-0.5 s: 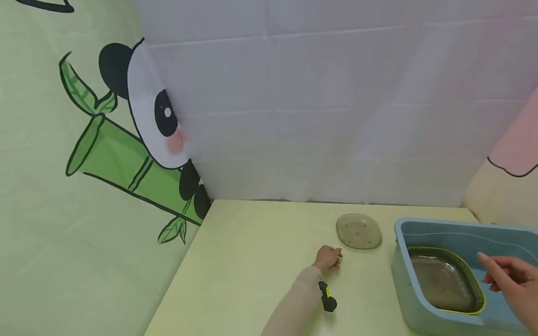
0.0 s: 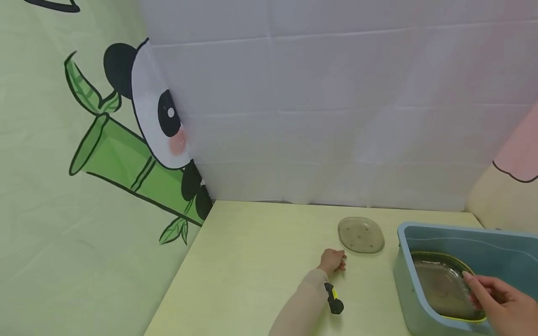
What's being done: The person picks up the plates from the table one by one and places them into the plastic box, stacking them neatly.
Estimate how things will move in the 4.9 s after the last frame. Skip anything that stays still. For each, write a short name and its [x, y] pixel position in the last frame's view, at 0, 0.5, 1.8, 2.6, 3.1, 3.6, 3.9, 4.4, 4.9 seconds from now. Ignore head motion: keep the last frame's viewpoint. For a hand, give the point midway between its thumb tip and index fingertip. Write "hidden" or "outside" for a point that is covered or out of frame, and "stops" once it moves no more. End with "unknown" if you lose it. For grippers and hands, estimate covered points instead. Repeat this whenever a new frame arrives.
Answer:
small translucent gray plate: [361, 234] [361, 234] [361, 234] [355, 222] [336, 231] [326, 262] [325, 293] [323, 304] [327, 297]
left hand: [337, 254] [340, 255] [343, 248] [325, 230] [299, 232] [288, 247] [288, 266] [285, 274] [288, 272]
right hand: [461, 276] [460, 287] [466, 288] [434, 277] [422, 278] [408, 283] [397, 292] [360, 310] [353, 297]

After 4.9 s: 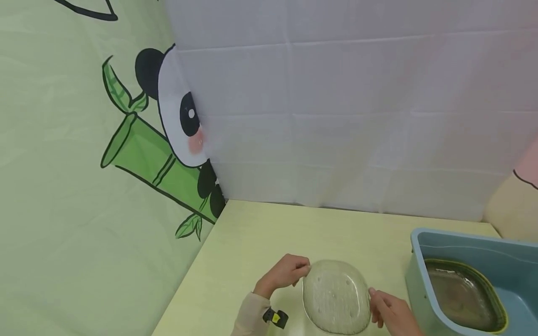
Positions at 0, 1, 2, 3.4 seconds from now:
small translucent gray plate: [336, 297] [338, 297] [344, 282] hidden
right hand: [362, 298] [359, 301] [366, 287] unknown

